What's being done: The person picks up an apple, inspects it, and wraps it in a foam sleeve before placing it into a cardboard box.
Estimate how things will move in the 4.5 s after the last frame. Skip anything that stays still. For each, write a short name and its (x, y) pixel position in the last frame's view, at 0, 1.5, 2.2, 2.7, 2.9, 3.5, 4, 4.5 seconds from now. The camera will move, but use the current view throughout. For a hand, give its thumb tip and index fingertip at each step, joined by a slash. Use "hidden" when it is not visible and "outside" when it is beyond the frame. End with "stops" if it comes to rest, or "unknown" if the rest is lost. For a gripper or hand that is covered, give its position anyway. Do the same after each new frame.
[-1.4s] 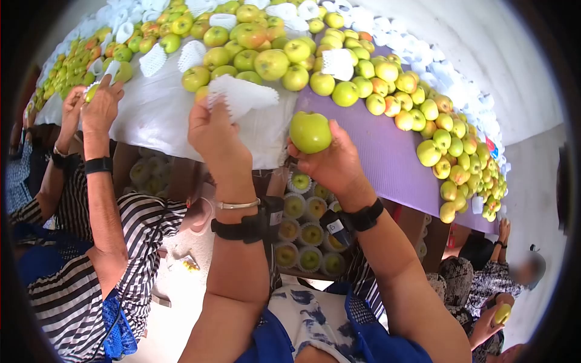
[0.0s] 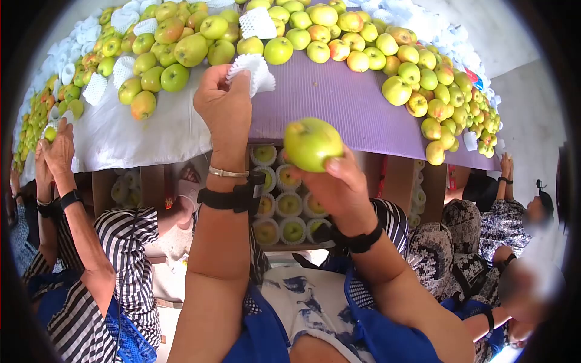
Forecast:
green apple: (312, 144) (394, 62) (307, 85) (310, 94) (309, 96) (318, 84) (293, 85) (289, 78)
white foam net sleeve: (252, 74) (266, 75) (283, 84) (294, 90) (301, 90) (306, 75) (295, 74) (295, 67)
left hand: (244, 72)/(239, 70) (259, 72)/(254, 68) (284, 80)/(280, 78) (289, 77)/(287, 75) (297, 81)/(297, 79) (306, 85)/(299, 73) (286, 84)/(282, 68) (281, 79)/(274, 62)
right hand: (329, 161)/(305, 125) (383, 73)/(397, 50) (325, 88)/(302, 75) (311, 103)/(305, 86) (307, 106)/(306, 85) (304, 97)/(330, 70) (309, 90)/(314, 75) (313, 87)/(314, 76)

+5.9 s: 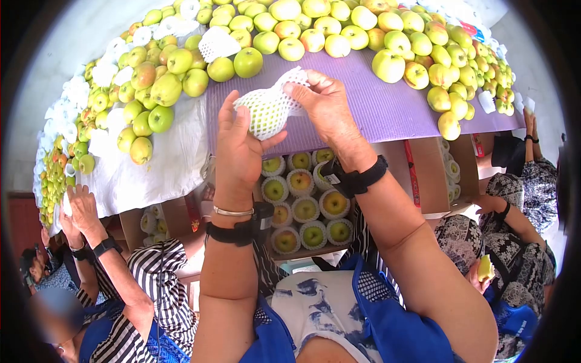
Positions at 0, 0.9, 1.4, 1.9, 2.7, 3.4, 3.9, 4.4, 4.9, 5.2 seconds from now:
green apple: (263, 116) (252, 110) (247, 96) (250, 103) (288, 115) (262, 109) (273, 112) (269, 109) (272, 95) (262, 97)
white foam net sleeve: (271, 107) (247, 103) (247, 96) (248, 109) (279, 118) (272, 109) (276, 111) (271, 114) (273, 106) (263, 107)
left hand: (241, 106)/(250, 95) (242, 113)/(243, 97) (218, 114)/(241, 84) (226, 109)/(237, 85) (264, 129)/(264, 90) (245, 113)/(249, 92) (250, 112)/(255, 91) (236, 107)/(259, 90) (239, 108)/(260, 91) (233, 107)/(252, 87)
right hand: (285, 87)/(282, 82) (257, 120)/(251, 106) (252, 135)/(246, 124) (280, 98)/(282, 72) (293, 75)/(286, 83) (292, 85)/(287, 86) (295, 74)/(288, 84) (292, 84)/(288, 92) (299, 87)/(294, 87) (289, 86)/(291, 69)

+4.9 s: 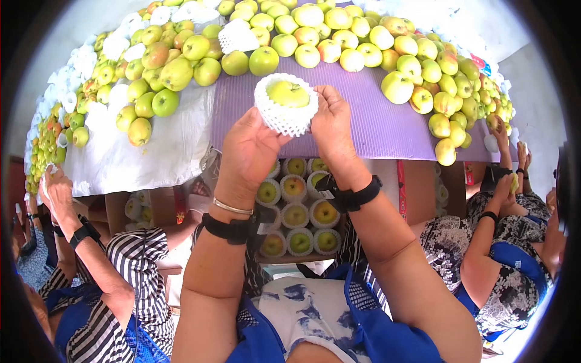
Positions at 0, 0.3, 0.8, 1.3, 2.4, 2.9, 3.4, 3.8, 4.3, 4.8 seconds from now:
green apple: (287, 98) (278, 98) (289, 114) (281, 188) hidden hidden hidden hidden hidden hidden
white foam net sleeve: (286, 109) (278, 108) (278, 117) (274, 195) hidden hidden hidden hidden hidden hidden
white foam net sleeve: (238, 37) (238, 37) (238, 37) (238, 37) (238, 37) (238, 37) (238, 37) (238, 37) (238, 37) (237, 89)
left hand: (255, 105)/(278, 92) (248, 103)/(270, 87) (257, 109)/(280, 100) (183, 123)/(230, 115) (140, 141)/(177, 125) (149, 139)/(185, 122) (153, 132)/(190, 119) (166, 127)/(194, 121) (166, 126)/(187, 124) (186, 124)/(195, 118)
right hand: (314, 94)/(308, 94) (306, 93)/(310, 76) (290, 138)/(286, 72) (292, 208)/(261, 169) (282, 172)/(286, 147) (280, 174)/(282, 147) (277, 168)/(285, 148) (303, 169)/(305, 154) (238, 62)/(240, 54) (241, 88)/(235, 79)

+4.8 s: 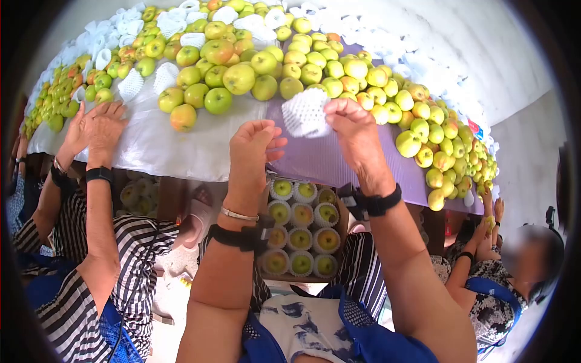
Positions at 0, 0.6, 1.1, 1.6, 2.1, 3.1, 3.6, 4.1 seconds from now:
white foam net sleeve: (307, 113) (337, 143) (346, 141) (337, 140) (332, 139) hidden hidden (323, 139)
left hand: (268, 126)/(272, 125) (326, 142)/(329, 133) (320, 123)/(336, 123) (343, 141)/(335, 121) (342, 126)/(337, 121) (403, 198)/(368, 210) (324, 138)/(331, 181) (307, 126)/(311, 122)
right hand: (328, 115)/(327, 107) (350, 147)/(357, 137) (367, 138)/(357, 131) (356, 138)/(350, 138) (319, 170)/(323, 143) (320, 159)/(344, 171) (309, 169)/(324, 171) (315, 154)/(316, 153)

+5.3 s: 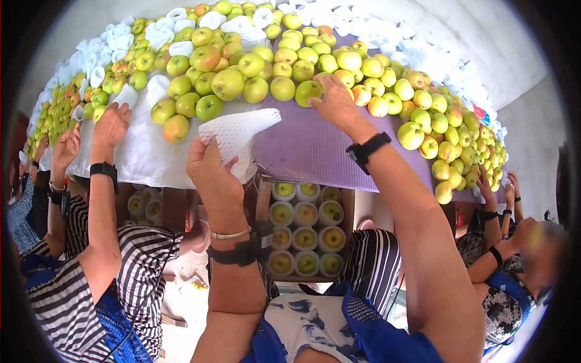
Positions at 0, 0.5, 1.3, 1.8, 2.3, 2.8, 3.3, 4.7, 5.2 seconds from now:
green apple: (309, 93) (310, 98) (335, 141) (330, 133) (328, 133) (335, 131) (318, 126) (304, 126) (320, 140)
white foam net sleeve: (236, 130) (237, 130) (279, 123) (304, 128) (312, 124) (322, 119) (320, 122) (314, 113) (328, 134)
left hand: (210, 135)/(215, 128) (215, 133)/(218, 129) (277, 121)/(268, 120) (304, 128)/(298, 125) (313, 138)/(313, 132) (323, 146)/(318, 138) (303, 136)/(297, 124) (309, 132)/(307, 114) (324, 142)/(315, 120)
right hand: (310, 100)/(317, 77) (303, 108)/(314, 88) (352, 157)/(324, 120) (345, 142)/(323, 122) (317, 146)/(328, 123) (319, 143)/(348, 117) (322, 140)/(337, 113) (312, 153)/(315, 138) (344, 127)/(352, 123)

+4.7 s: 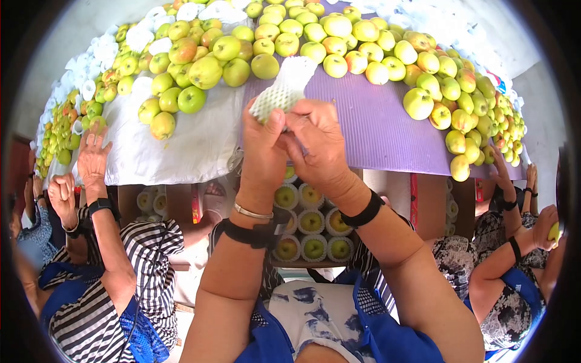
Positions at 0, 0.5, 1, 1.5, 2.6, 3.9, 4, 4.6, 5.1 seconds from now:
green apple: (274, 106) (298, 119) (301, 122) (305, 125) (279, 101) (312, 111) (310, 110) (303, 117) (315, 135)
white foam net sleeve: (283, 90) (309, 111) (311, 114) (307, 119) (282, 105) (310, 122) (308, 121) (296, 128) (304, 141)
left hand: (278, 112)/(279, 92) (300, 121)/(291, 97) (300, 120)/(292, 100) (308, 130)/(300, 102) (251, 109)/(278, 93) (282, 121)/(299, 96) (281, 117)/(301, 94) (269, 110)/(296, 98) (285, 118)/(310, 114)
right hand: (288, 135)/(284, 119) (329, 100)/(339, 95) (323, 105)/(321, 97) (322, 106)/(322, 93) (283, 142)/(282, 136) (341, 89)/(335, 99) (342, 90)/(337, 98) (328, 126)/(331, 76) (311, 158)/(298, 113)

